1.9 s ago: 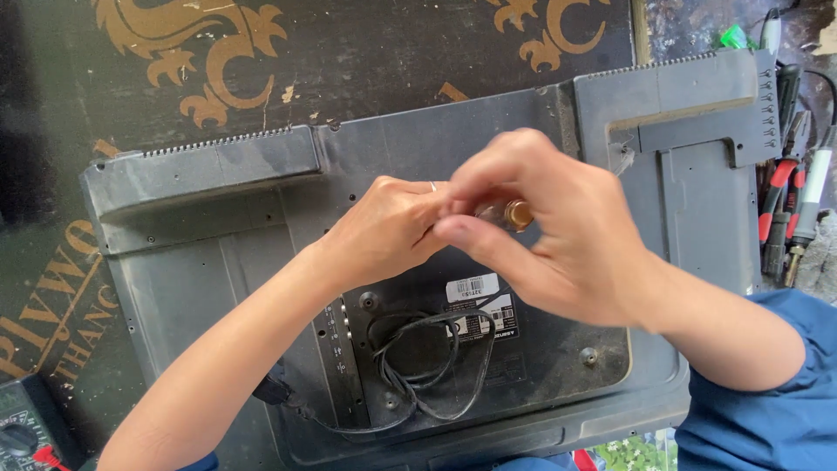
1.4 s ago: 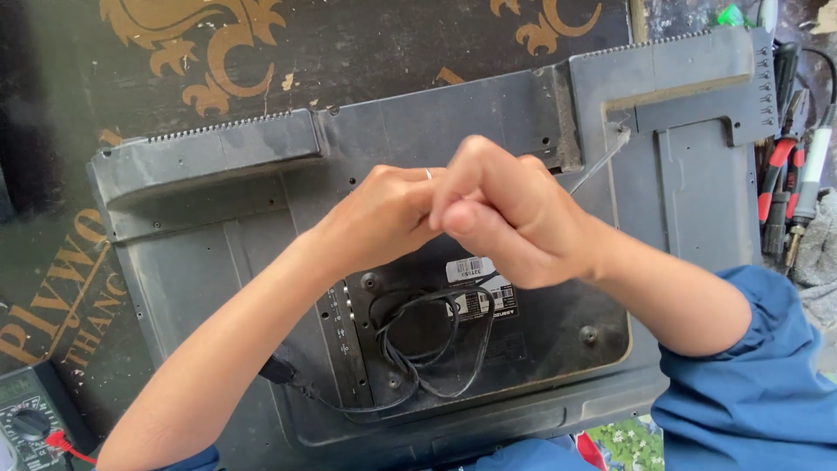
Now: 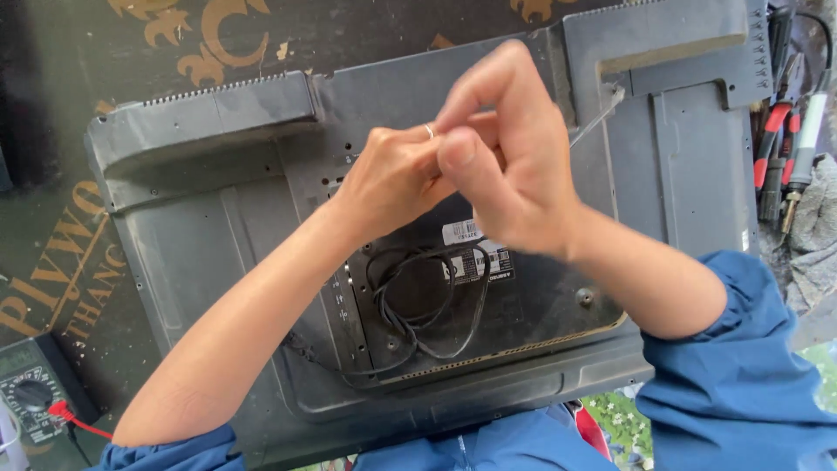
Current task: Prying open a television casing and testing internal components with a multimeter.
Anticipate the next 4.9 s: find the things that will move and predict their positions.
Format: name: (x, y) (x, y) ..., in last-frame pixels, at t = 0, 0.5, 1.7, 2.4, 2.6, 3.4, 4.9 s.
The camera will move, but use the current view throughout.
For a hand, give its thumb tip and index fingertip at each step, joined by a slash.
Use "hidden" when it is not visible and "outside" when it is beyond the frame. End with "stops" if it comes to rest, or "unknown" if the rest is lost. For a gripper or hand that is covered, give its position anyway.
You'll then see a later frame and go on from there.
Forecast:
clear-handled tester screwdriver: hidden (497, 133) hidden (472, 154) (496, 154) (543, 160) (510, 157)
left hand: (446, 159)/(438, 167) (458, 160)/(440, 162) (473, 170)/(445, 172) (454, 175)/(449, 157) (454, 179)/(469, 159) (441, 191)/(453, 174) (436, 228)/(459, 207)
right hand: (444, 147)/(447, 123) (434, 110)/(444, 95) (419, 128)/(424, 132) (485, 167)/(475, 161) (544, 161)/(482, 171) (570, 180)/(551, 146) (524, 176)/(528, 143)

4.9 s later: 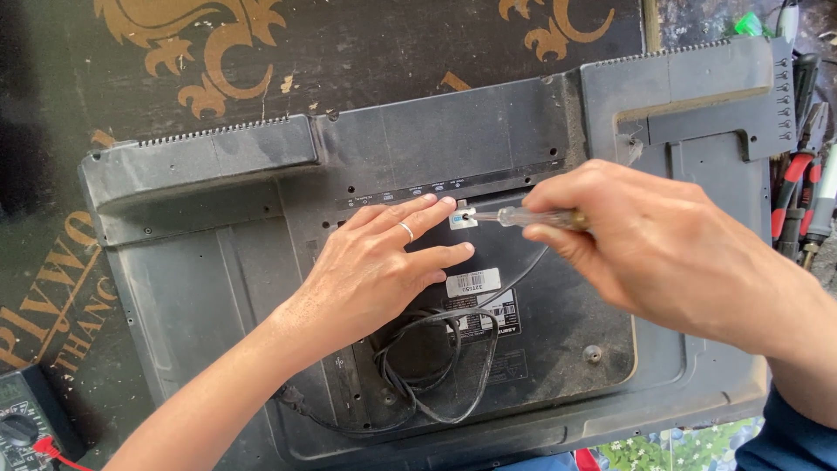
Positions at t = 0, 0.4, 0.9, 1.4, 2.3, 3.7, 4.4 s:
clear-handled tester screwdriver: (523, 217) (499, 212) (463, 204) (503, 160) (501, 158) hidden hidden
left hand: (441, 272)/(466, 254) (425, 246)/(428, 207) (454, 200)/(482, 176) (468, 204)/(459, 209) (468, 204)/(457, 201) (448, 212)/(446, 221) (475, 214)/(472, 223)
right hand: (538, 239)/(543, 205) (530, 213)/(452, 213) (515, 217)/(476, 196) (470, 156)/(449, 129) (472, 159)/(454, 128) (421, 187)/(417, 194) (447, 197)/(450, 203)

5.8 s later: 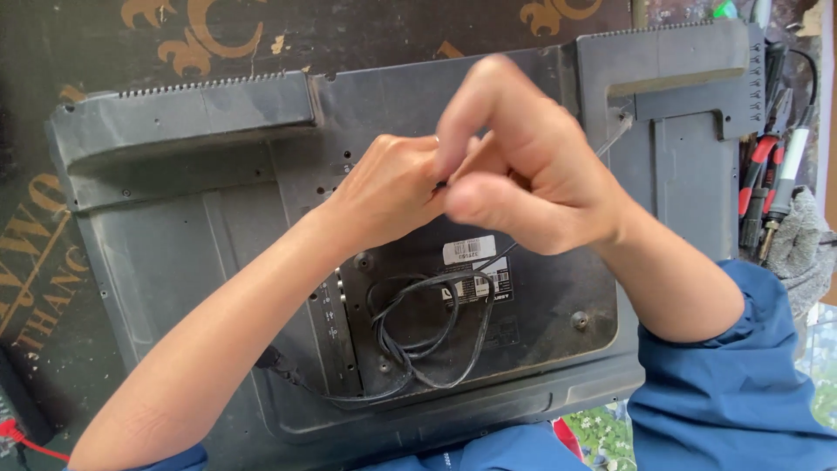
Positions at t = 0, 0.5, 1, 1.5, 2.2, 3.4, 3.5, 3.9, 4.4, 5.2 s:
clear-handled tester screwdriver: hidden (510, 142) (570, 127) (527, 140) (650, 164) (550, 406) (540, 417) (441, 470) (330, 454) (310, 346)
left hand: (460, 177)/(451, 185) (482, 175)/(467, 169) (440, 213)/(442, 169) (442, 214)/(442, 176) (361, 124)/(402, 112) (292, 442)/(257, 423) (290, 444)/(255, 427) (293, 451)/(261, 447) (294, 454)/(261, 446) (273, 416)/(247, 414)
right hand: (454, 188)/(452, 164) (495, 173)/(485, 131) (737, 66)/(671, 67) (566, 158)/(587, 125) (726, 168)/(707, 181) (618, 451)/outside (608, 454)/outside outside outside (366, 405)/(380, 373)

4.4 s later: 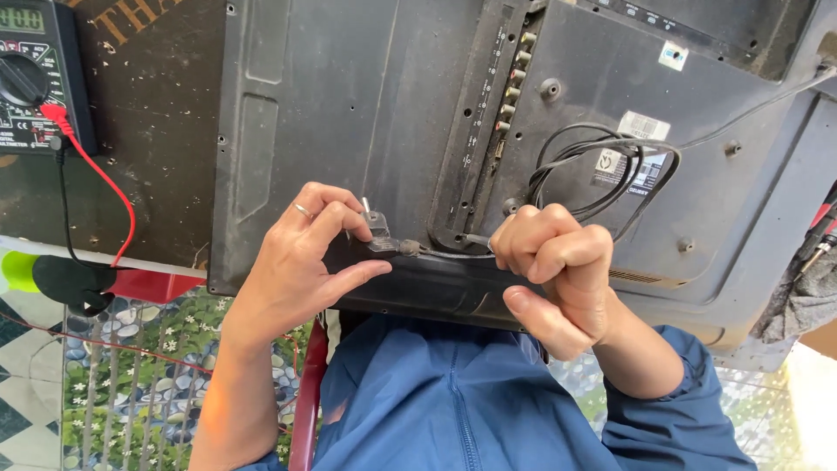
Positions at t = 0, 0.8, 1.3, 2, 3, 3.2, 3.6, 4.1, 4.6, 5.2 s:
clear-handled tester screwdriver: (494, 243) (594, 89) outside outside (781, 36) (793, 56) outside outside outside outside
left hand: (387, 264)/(362, 239) (393, 211)/(379, 193) (397, 222)/(389, 181) (364, 189)/(386, 190) (366, 175)/(382, 193) (386, 202)/(387, 189) (398, 213)/(393, 175) (410, 178)/(408, 120) outside (549, 7)/(530, 8)
right hand: (516, 286)/(543, 278) (681, 148)/(728, 112) outside outside unknown

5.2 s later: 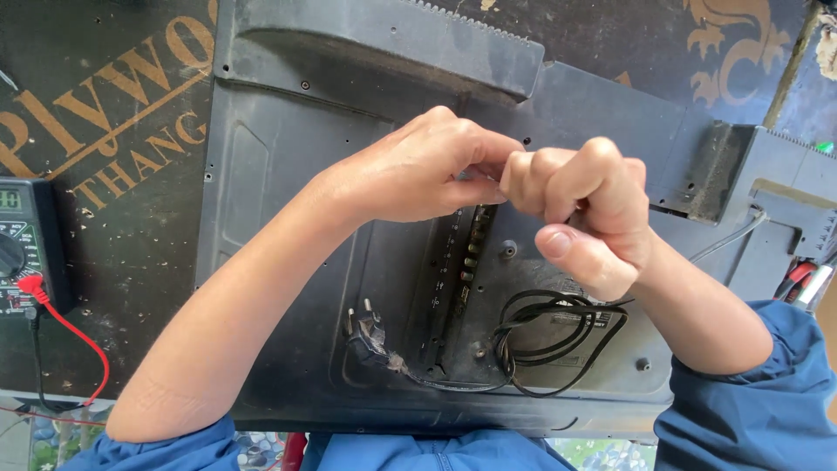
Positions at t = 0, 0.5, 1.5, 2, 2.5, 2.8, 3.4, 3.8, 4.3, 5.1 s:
clear-handled tester screwdriver: (530, 191) (538, 211) (514, 203) (530, 220) (537, 193) (537, 198) (536, 209) (570, 206) (617, 201) (576, 251)
left hand: (506, 192)/(488, 196) (511, 195)/(529, 178) (517, 188)/(502, 182) (534, 200)/(502, 188) (517, 198)/(503, 183) (526, 202)/(505, 191) (517, 201)/(511, 191) (510, 200)/(516, 184) (463, 167)/(477, 178) (452, 179)/(473, 168)
right hand: (547, 233)/(563, 219) (593, 235)/(573, 186) (516, 184)/(571, 199) (511, 219)/(537, 197) (497, 228)/(537, 189) (561, 219)/(535, 221) (517, 218)/(547, 168) (540, 235)/(519, 222) (647, 212)/(685, 191) (586, 257)/(613, 247)

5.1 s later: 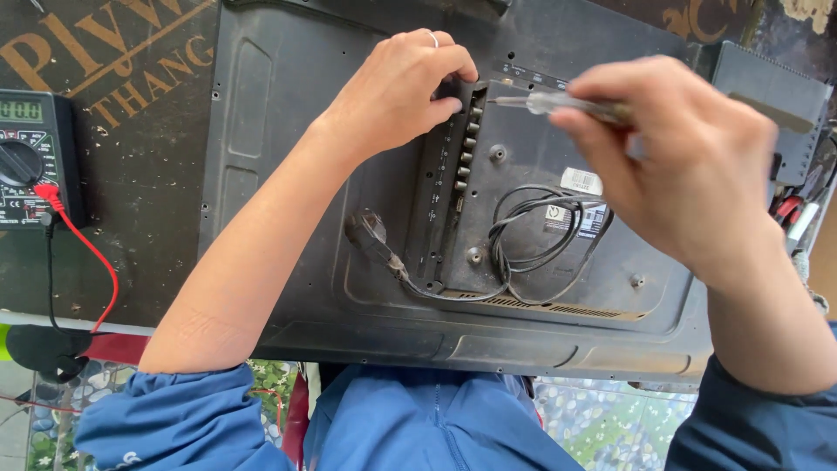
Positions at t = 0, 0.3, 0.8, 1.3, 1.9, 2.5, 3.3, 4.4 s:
clear-handled tester screwdriver: (556, 103) (493, 80) (522, 53) (495, 81) (524, 58) (526, 37) (511, 76) (534, 76)
left hand: (444, 95)/(463, 82) (444, 101)/(466, 78) (442, 100)/(463, 92) (442, 99)/(467, 88) (444, 100)/(468, 93) (447, 103)/(467, 99) (446, 100)/(464, 101) (447, 87)/(452, 104)
right hand: (565, 108)/(588, 93) (494, 86)/(511, 73) (545, 43)/(543, 35) (547, 88)/(510, 83) (549, 46)/(549, 39) (539, 11)/(545, 15) (522, 84)/(532, 60) (562, 79)/(566, 52)

